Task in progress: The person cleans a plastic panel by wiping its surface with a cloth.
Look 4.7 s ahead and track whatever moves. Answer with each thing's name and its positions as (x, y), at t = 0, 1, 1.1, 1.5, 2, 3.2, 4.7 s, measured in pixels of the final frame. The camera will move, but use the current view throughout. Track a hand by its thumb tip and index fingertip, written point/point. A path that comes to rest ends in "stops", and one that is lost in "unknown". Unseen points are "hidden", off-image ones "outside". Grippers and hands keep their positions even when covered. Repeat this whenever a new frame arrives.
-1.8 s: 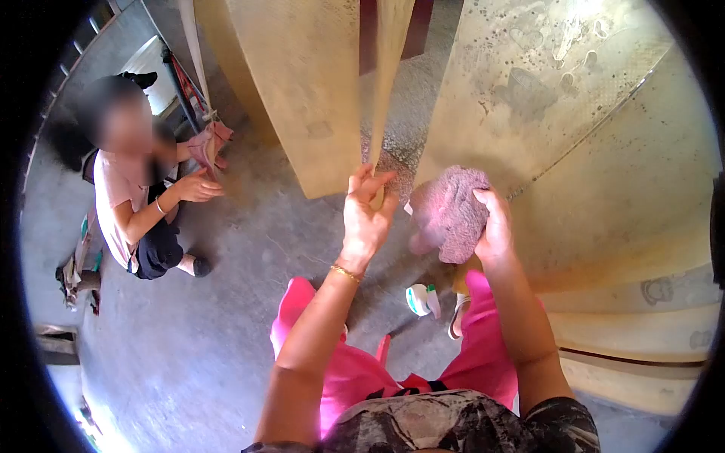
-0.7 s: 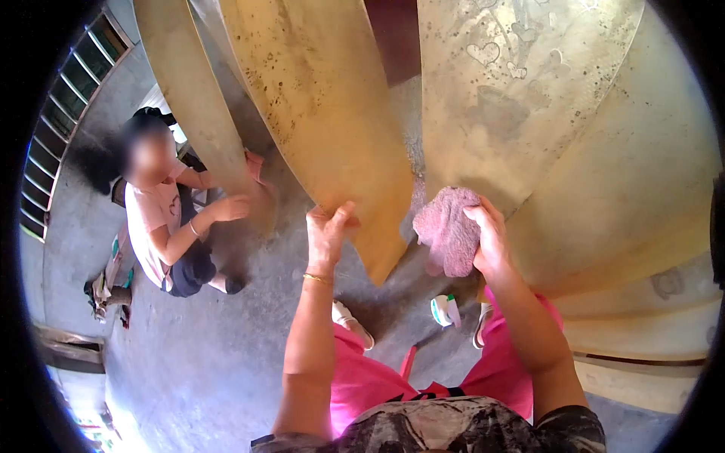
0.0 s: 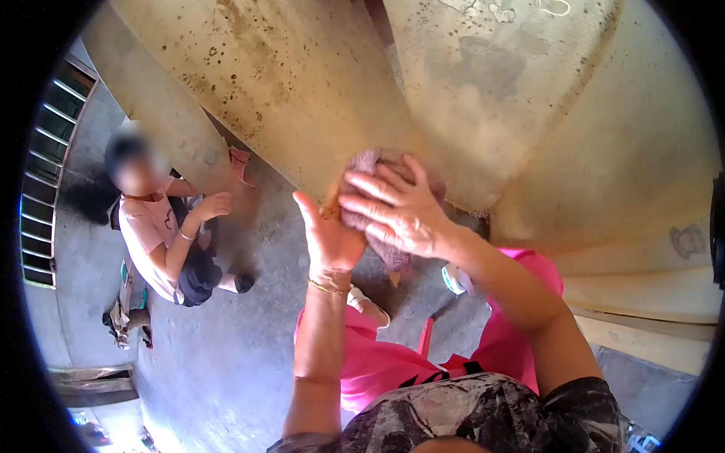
pink cleaning cloth: (383, 206) (363, 206) (363, 204) (371, 227) (410, 187) (417, 227) (404, 237)
yellowed translucent plastic curtain panel: (289, 102) (307, 116) (303, 113) (281, 117) (267, 111) (251, 129) (254, 150)
left hand: (284, 194)/(347, 161) (279, 197)/(366, 164) (279, 198)/(368, 164) (342, 175)/(366, 170) (357, 179)/(392, 162) (355, 192)/(401, 167) (338, 199)/(394, 170)
right hand: (365, 227)/(345, 199) (368, 238)/(351, 221) (370, 236)/(353, 219) (382, 229)/(370, 205) (404, 177)/(406, 144) (407, 177)/(405, 152) (397, 186)/(392, 164)

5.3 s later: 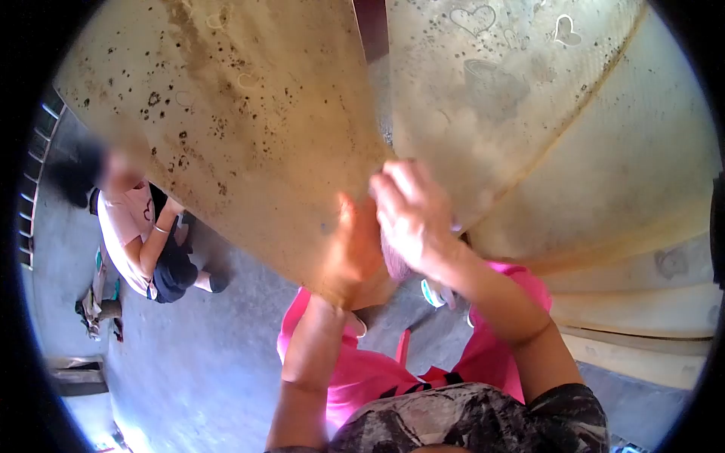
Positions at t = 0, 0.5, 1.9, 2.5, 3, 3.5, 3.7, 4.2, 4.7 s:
pink cleaning cloth: (394, 255) (404, 239) (409, 233) (432, 200) (444, 228) (436, 218) (416, 206) (405, 239) (398, 251)
yellowed translucent plastic curtain panel: (255, 136) hidden (268, 125) (282, 117) (289, 114) (342, 117) (356, 120) (350, 102) (341, 104)
right hand: (386, 196)/(383, 179) (399, 182)/(399, 158) (409, 171)/(406, 151) (424, 169)/(431, 134) (427, 182)/(434, 175) (430, 188)/(446, 149) (409, 215)/(424, 190) (417, 166)/(421, 149) (396, 178)/(399, 162)

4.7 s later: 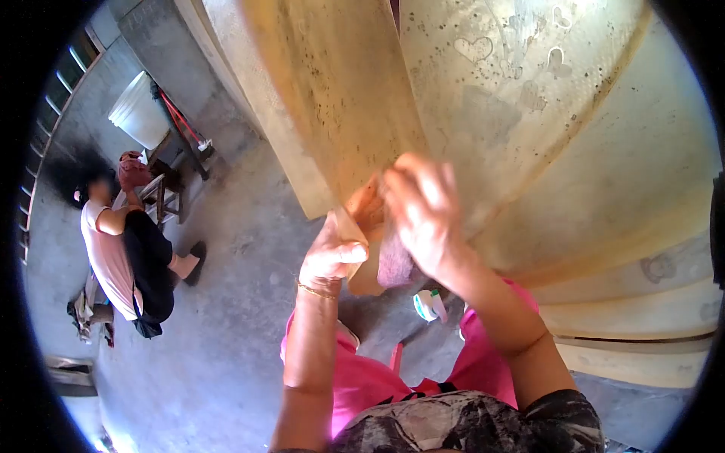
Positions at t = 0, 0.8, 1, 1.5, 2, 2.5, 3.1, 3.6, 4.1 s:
pink cleaning cloth: (395, 256) (379, 229) (380, 244) (378, 220) (383, 262) (397, 262) (384, 290) (406, 269) (402, 279)
yellowed translucent plastic curtain panel: (346, 119) (350, 115) (349, 115) (351, 116) (354, 118) (347, 96) (293, 72) (294, 60) (261, 68)
left hand: (366, 254)/(375, 180) (356, 280)/(372, 188) (355, 264)/(368, 185) (356, 264)/(370, 177) (364, 262)/(373, 183) (371, 259)/(377, 174) (354, 282)/(367, 171) (372, 279)/(379, 170) (349, 201)/(377, 163)
right hand: (394, 189)/(396, 173) (374, 225)/(379, 174) (384, 207)/(389, 179) (380, 227)/(378, 193) (384, 217)/(385, 183) (391, 206)/(392, 168) (374, 230)/(381, 182) (398, 201)/(404, 155) (397, 215)/(397, 172)

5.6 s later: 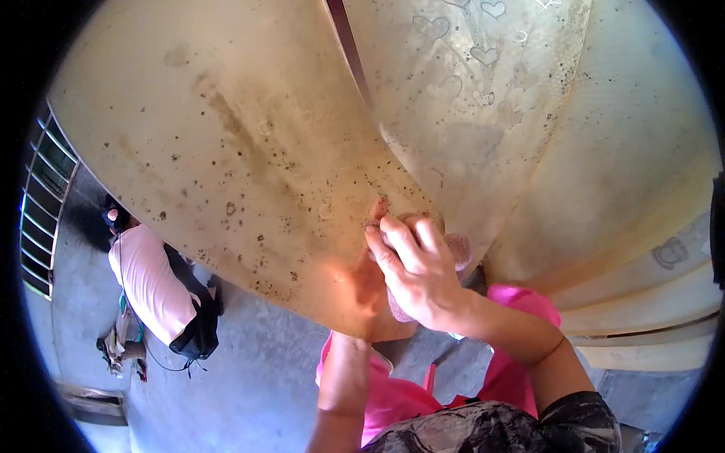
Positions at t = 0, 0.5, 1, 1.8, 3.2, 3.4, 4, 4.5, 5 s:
pink cleaning cloth: (400, 300) (407, 249) (397, 279) (398, 277) (395, 289) (405, 276) (401, 279) (404, 259) (396, 279)
yellowed translucent plastic curtain panel: hidden hidden (242, 156) (258, 160) (269, 158) (269, 157) (265, 151) (261, 150) (257, 150)
right hand: (387, 257)/(380, 219) (413, 207)/(406, 177) (390, 235)/(383, 205) (389, 225)/(375, 204) (383, 231)/(366, 210) (394, 222)/(378, 197) (389, 220)/(371, 196) (405, 209)/(391, 176) (386, 225)/(374, 204)

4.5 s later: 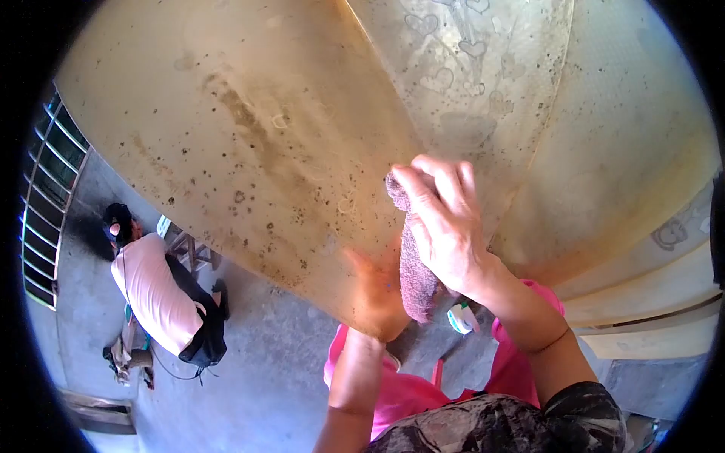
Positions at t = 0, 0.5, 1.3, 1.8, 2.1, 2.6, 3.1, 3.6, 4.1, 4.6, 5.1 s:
pink cleaning cloth: (415, 263) (407, 283) (375, 303) (373, 286) (362, 300) (393, 272) (388, 294) (412, 283) (412, 282) (413, 286) (412, 274)
yellowed translucent plastic curtain panel: (258, 153) (253, 153) (267, 126) (285, 135) (295, 134) (288, 133) (287, 121) (289, 123) (292, 118) (299, 116) (293, 126)
left hand: (332, 249)/(414, 215) (326, 248)/(390, 215) (303, 261)/(335, 196) (292, 255)/(330, 201) (307, 253)/(336, 214) (334, 260)/(345, 206) (333, 259)/(345, 206) (347, 259)/(363, 206) (348, 255)/(366, 202) (344, 252)/(366, 203) (335, 254)/(363, 202)
right hand: (414, 209)/(398, 175) (394, 226)/(381, 206) (364, 264)/(350, 237) (354, 237)/(344, 205) (339, 264)/(331, 237) (368, 224)/(375, 198) (359, 245)/(365, 227) (381, 216)/(389, 203) (382, 225)/(391, 210) stops

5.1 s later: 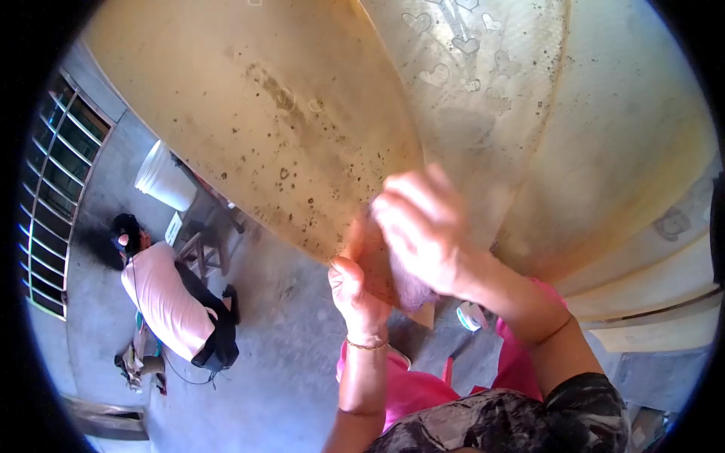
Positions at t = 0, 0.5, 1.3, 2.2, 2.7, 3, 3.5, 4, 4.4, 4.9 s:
pink cleaning cloth: (409, 283) (408, 288) (405, 294) (383, 292) (364, 284) (363, 270) (375, 287) (374, 285) (390, 282) (416, 246)
yellowed translucent plastic curtain panel: (281, 136) (289, 133) (299, 138) (329, 140) (318, 139) (323, 137) (330, 127) (323, 130) (312, 143) (288, 145)
left hand: (329, 265)/(358, 209) (331, 266)/(361, 212) (336, 266)/(371, 212) (324, 257)/(358, 211) (316, 255)/(351, 209) stops
right hand: (379, 233)/(387, 216) (386, 236)/(383, 222) (375, 241)/(374, 209) (360, 244)/(358, 217) (343, 229)/(337, 206) (345, 210)/(342, 196) (350, 220)/(346, 206) (353, 221)/(352, 215) (372, 237)/(369, 230) (417, 200)/(405, 191)

